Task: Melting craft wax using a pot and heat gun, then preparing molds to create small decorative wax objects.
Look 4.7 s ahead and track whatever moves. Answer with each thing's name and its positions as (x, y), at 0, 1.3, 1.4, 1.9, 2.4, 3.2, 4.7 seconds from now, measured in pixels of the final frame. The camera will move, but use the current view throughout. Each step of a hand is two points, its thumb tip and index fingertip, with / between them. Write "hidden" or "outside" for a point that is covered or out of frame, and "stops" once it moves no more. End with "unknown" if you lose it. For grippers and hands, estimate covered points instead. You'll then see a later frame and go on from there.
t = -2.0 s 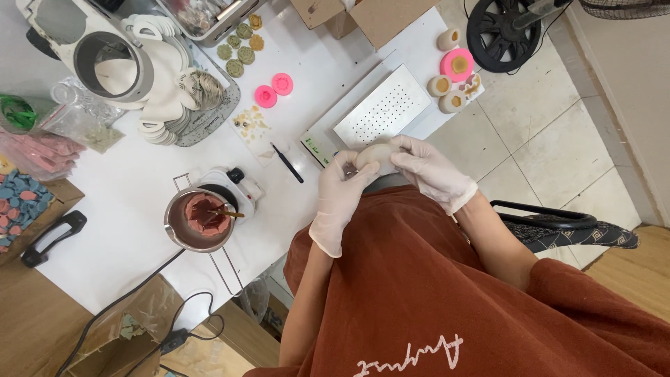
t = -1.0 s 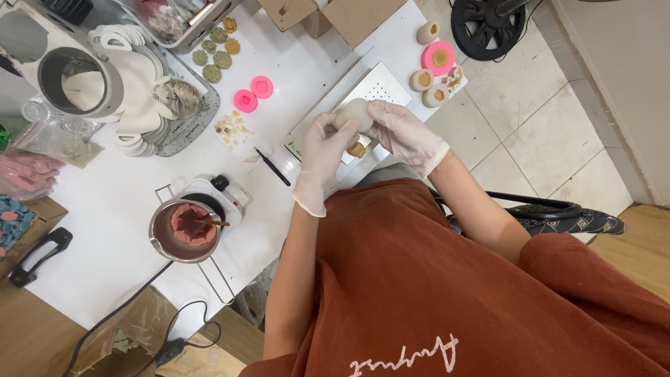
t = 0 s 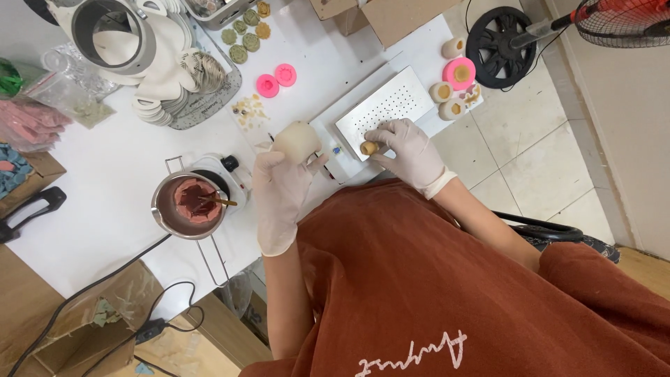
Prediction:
translucent white silicone mold: (296, 142) (304, 179) (305, 178) (377, 170) (468, 146) (364, 96) (307, 128)
small yellow wax figure: (368, 148) (375, 129) (373, 125) (379, 124) (379, 124) (304, 178) (369, 158)
left hand: (278, 155)/(299, 128) (291, 161)/(306, 159) (294, 160)/(309, 158) (362, 164)/(374, 156) (395, 143)/(364, 103) (323, 180)/(306, 165) (359, 180)/(351, 136)
right hand: (375, 160)/(367, 136) (370, 144)/(373, 120) (371, 144)/(374, 116) (398, 201)/(380, 141) (479, 164)/(464, 128) (364, 113)/(356, 85) (380, 179)/(377, 143)

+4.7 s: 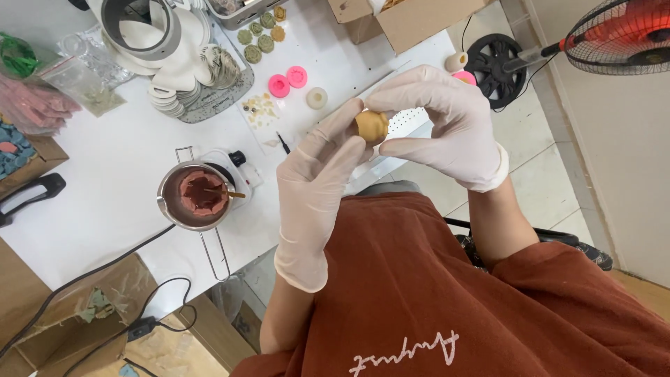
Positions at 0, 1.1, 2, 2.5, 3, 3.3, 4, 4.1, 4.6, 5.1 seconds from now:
small yellow wax figure: (371, 126) (373, 138) (374, 140) (373, 138) (333, 117) (332, 107) (340, 113) (338, 113) (328, 106) (335, 107)
left hand: (360, 145)/(354, 104) (357, 142)/(362, 119) (356, 141)/(363, 122) (354, 140)/(364, 124) (313, 131)/(327, 98) (323, 134)/(315, 90) (341, 136)/(322, 101) (339, 137)/(321, 103) (335, 130)/(314, 100) (325, 123)/(322, 95)
right hand: (379, 147)/(379, 108) (374, 153)/(378, 123) (369, 169)/(374, 124) (369, 146)/(373, 126) (423, 104)/(400, 81) (363, 171)/(369, 156) (366, 161)/(383, 155) (362, 166)/(380, 157) (355, 162)/(370, 157) (356, 157)/(373, 147)

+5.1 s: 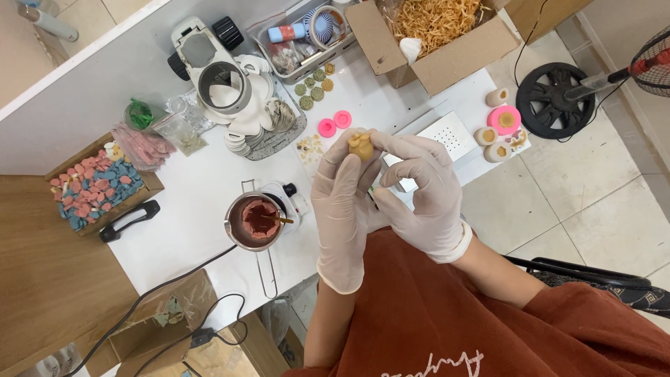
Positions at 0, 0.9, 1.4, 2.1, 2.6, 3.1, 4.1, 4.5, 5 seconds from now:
small yellow wax figure: (361, 146) (376, 168) (378, 173) (377, 170) (376, 170) (382, 171) stops
left hand: (353, 159)/(352, 135) (375, 179)/(369, 149) (376, 180)/(371, 155) (375, 179)/(369, 151) (373, 177)/(368, 151) (389, 192)/(376, 154) (386, 191)/(377, 154) (383, 187)/(378, 152) (381, 189)/(375, 157)
right hand: (379, 188)/(392, 180) (376, 181)/(381, 147) (379, 182)/(380, 153) (376, 180)/(378, 152) (376, 180)/(377, 151) (386, 174)/(396, 132) (382, 185)/(394, 155) (392, 184)/(403, 142) (392, 188)/(396, 157)

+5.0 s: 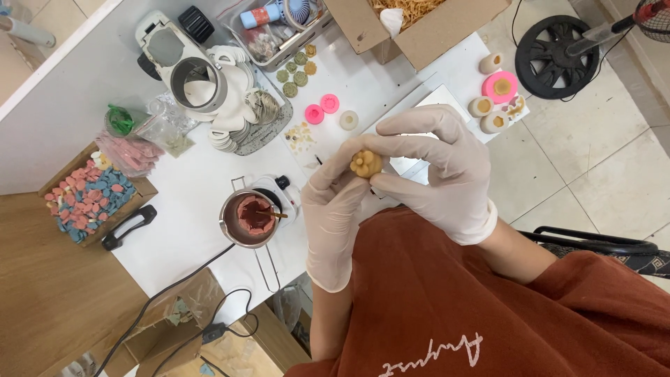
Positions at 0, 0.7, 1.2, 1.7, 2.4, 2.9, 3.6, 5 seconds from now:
small yellow wax figure: (365, 163) (373, 173) (363, 165) (342, 154) (322, 135) (334, 75) (323, 72) (317, 58)
left hand: (367, 179)/(358, 145) (377, 184)/(370, 151) (367, 179)/(353, 146) (314, 166)/(329, 142) (291, 157)/(300, 138) (284, 178)/(296, 164) (287, 154)/(301, 145) (332, 202)/(348, 191)
right hand: (376, 179)/(376, 147) (378, 194)/(385, 157) (376, 192)/(376, 126) (349, 182)/(335, 131) (305, 150)/(292, 127) (322, 86)/(318, 75) (316, 76)/(318, 60) (390, 135)/(384, 125)

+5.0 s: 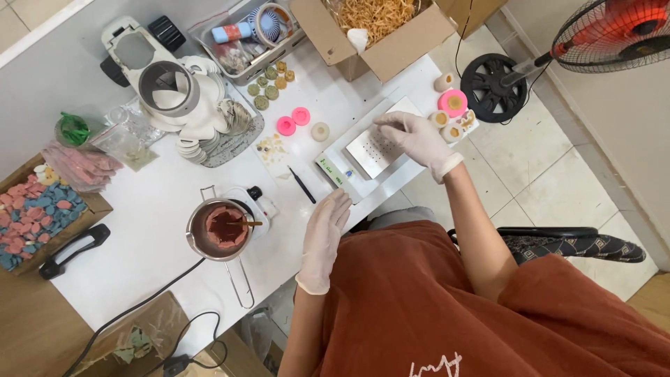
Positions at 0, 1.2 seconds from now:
left hand: (328, 202)/(341, 192) (296, 282)/(297, 262)
right hand: (381, 132)/(373, 125) (316, 163)/(324, 153)

